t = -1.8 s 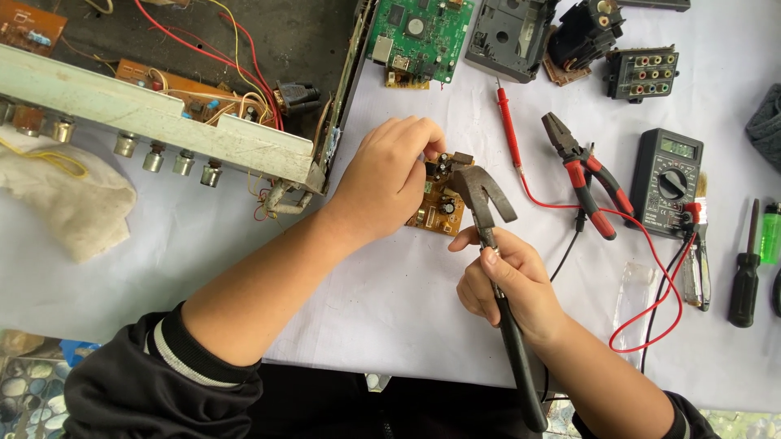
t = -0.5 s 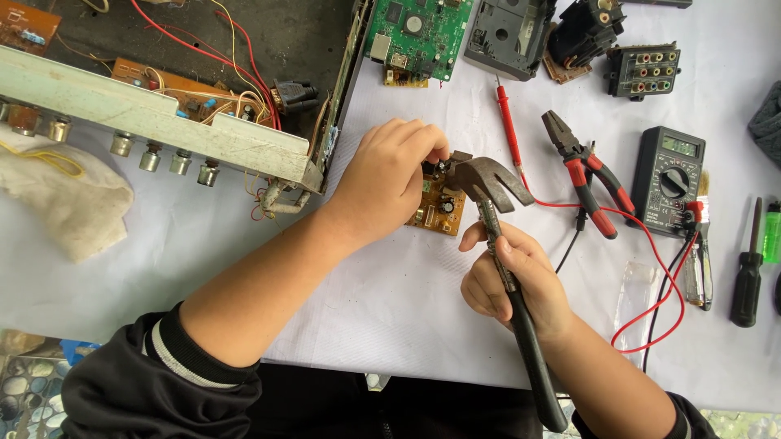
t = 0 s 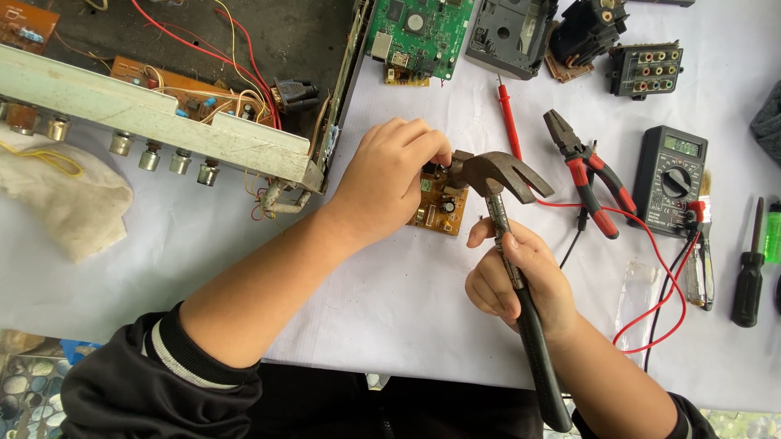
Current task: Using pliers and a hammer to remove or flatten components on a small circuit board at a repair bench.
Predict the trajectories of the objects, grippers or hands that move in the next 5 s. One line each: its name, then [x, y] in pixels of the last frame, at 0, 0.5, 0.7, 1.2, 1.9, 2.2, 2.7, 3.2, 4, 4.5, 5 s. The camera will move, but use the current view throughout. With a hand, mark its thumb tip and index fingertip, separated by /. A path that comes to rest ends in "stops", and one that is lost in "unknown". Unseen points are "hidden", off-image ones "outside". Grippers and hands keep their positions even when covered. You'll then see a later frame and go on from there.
claw hammer with black handle: [519, 283] [521, 281] [520, 281] [518, 279] [515, 279] [518, 280] [517, 281] [492, 299] [528, 278] [549, 269] [528, 275]
left hand: [407, 161]/[444, 167] [404, 163]/[442, 170] [404, 163]/[441, 171] [405, 160]/[441, 171] [412, 150]/[436, 175] [411, 153]/[437, 173] [409, 157]/[440, 175] [397, 161]/[430, 162] [408, 153]/[438, 158] [431, 174]/[458, 151] [450, 184]/[464, 165]
right hand: [512, 241]/[472, 242] [516, 239]/[476, 238] [518, 237]/[477, 238] [515, 233]/[476, 236] [514, 231]/[475, 236] [518, 230]/[478, 237] [516, 231]/[476, 238] [489, 255]/[459, 271] [544, 227]/[509, 260] [560, 193]/[542, 240] [530, 207]/[502, 231]

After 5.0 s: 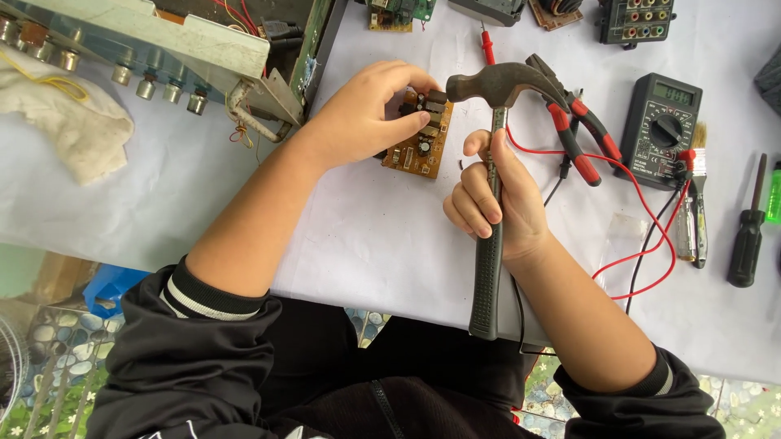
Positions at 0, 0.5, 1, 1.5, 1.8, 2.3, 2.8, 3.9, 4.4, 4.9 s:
claw hammer with black handle: [493, 201] [489, 199] [497, 200] [484, 203] [487, 204] [496, 203] [502, 205] [475, 212] [481, 208] [484, 208]
left hand: [422, 115]/[436, 98] [422, 107]/[432, 91] [423, 104]/[430, 91] [423, 101]/[430, 60] [422, 103]/[432, 60] [422, 101]/[431, 64] [424, 96]/[434, 50] [423, 98]/[428, 28] [424, 95]/[427, 28] [424, 96]/[431, 42]
right hand: [497, 135]/[466, 154] [474, 141]/[466, 152] [481, 135]/[471, 155] [480, 131]/[463, 155] [479, 132]/[464, 155] [491, 128]/[475, 150] [490, 129]/[477, 159] [485, 141]/[451, 189] [489, 135]/[458, 181] [488, 136]/[461, 178]

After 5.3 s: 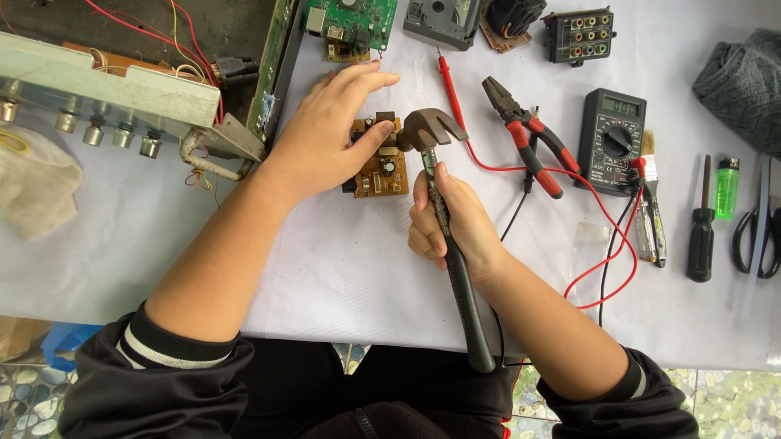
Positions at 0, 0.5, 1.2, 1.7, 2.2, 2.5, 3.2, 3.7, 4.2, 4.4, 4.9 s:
claw hammer with black handle: [447, 235] [456, 228] [461, 226] [453, 230] [460, 227] [474, 220] [475, 220] [468, 230] [451, 234] [453, 234] [453, 240]
left hand: [387, 122]/[394, 83] [381, 139]/[388, 114] [379, 138]/[387, 116] [381, 137]/[388, 115] [384, 137]/[388, 116] [384, 136]/[385, 124] [364, 105]/[342, 133] [354, 93]/[338, 126] [349, 94]/[339, 128] [349, 94]/[341, 124] [340, 91]/[361, 90]
right hand: [443, 160]/[423, 208] [451, 152]/[430, 194] [451, 157]/[435, 197] [443, 163]/[429, 204] [449, 160]/[434, 198] [470, 153]/[450, 181] [474, 148]/[452, 177] [466, 171]/[445, 208] [454, 171]/[425, 207] [454, 173]/[425, 209] [442, 173]/[422, 217]

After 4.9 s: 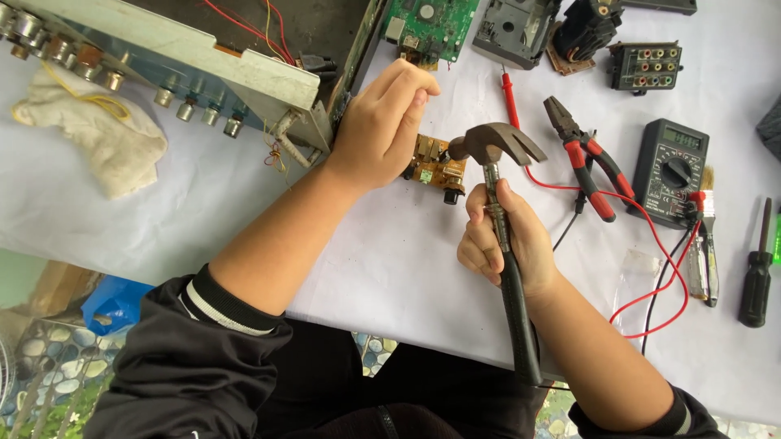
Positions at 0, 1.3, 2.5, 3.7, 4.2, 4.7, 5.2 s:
claw hammer with black handle: [504, 246] [488, 269] [476, 259] [493, 251] [484, 256] [481, 269] [486, 262]
small brown circuit board: [434, 165] [425, 170] [416, 170] [427, 167] stops
left hand: [417, 90]/[434, 92] [425, 100]/[432, 125] [428, 110]/[431, 157] [425, 111]/[403, 150] [424, 110]/[395, 138] [432, 118]/[395, 139] [447, 121]/[399, 140]
right hand: [499, 180]/[476, 220] [457, 225]/[461, 260] [463, 203]/[440, 243] [485, 202]/[469, 228] [510, 197]/[452, 234] [461, 232]/[436, 233] [473, 209]/[450, 214]

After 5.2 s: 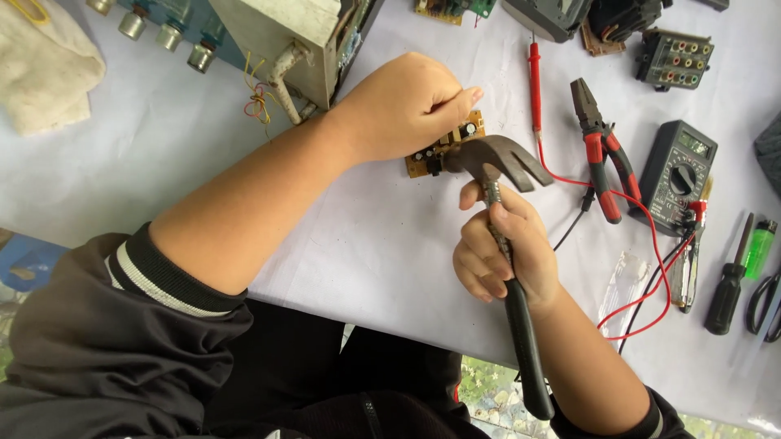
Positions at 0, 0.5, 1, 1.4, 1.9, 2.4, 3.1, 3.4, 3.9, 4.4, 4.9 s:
claw hammer with black handle: [506, 265] [519, 259] [510, 257] [520, 261] [513, 269] [504, 271] [500, 280] [504, 276] [501, 277] [494, 272] [504, 266]
small brown circuit board: [444, 146] [445, 144] [444, 142] [444, 145] [450, 145] [448, 144] [446, 145] [455, 141] [463, 150] [443, 144] [444, 146]
left hand: [478, 94]/[419, 109] [482, 104]/[419, 109] [477, 89]/[416, 99] [478, 87]/[417, 97] [482, 73]/[419, 93] [479, 57]/[439, 98] [478, 66]/[451, 113] [479, 63]/[458, 113] [481, 68]/[459, 120] [477, 68]/[460, 112] [467, 57]/[458, 102]
right hand: [499, 203]/[471, 205] [505, 205]/[478, 207] [495, 206]/[467, 205] [509, 190]/[469, 207] [491, 202]/[450, 219] [489, 210]/[445, 217] [481, 207]/[447, 232] [495, 201]/[446, 221] [486, 204]/[460, 226] [509, 195]/[455, 211] [525, 191]/[475, 207]

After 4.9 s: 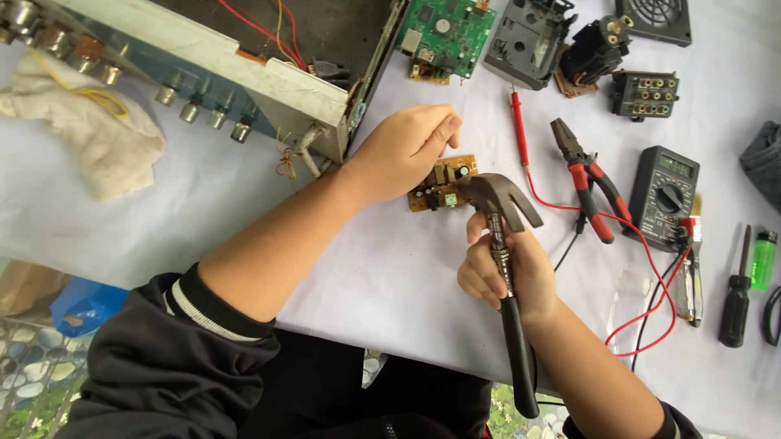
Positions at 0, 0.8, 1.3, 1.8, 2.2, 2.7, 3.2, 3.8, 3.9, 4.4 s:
claw hammer with black handle: [506, 287] [518, 270] [515, 261] [507, 271] [515, 270] [520, 277] [525, 274] stops
left hand: [455, 113]/[452, 147] [455, 148]/[464, 163] [448, 151]/[467, 165] [448, 152]/[466, 167] [448, 151]/[465, 166] [445, 148]/[461, 169] [446, 146]/[459, 167] [447, 145]/[461, 168] [447, 145]/[461, 168] [453, 141]/[467, 160]
right hand: [519, 218]/[475, 234] [538, 194]/[495, 195] [538, 190]/[499, 182] [527, 195]/[483, 191] [536, 195]/[490, 194] [542, 209]/[475, 206] [543, 207]/[490, 208] [549, 202]/[493, 203] [555, 203]/[491, 205] [559, 205]/[489, 206]

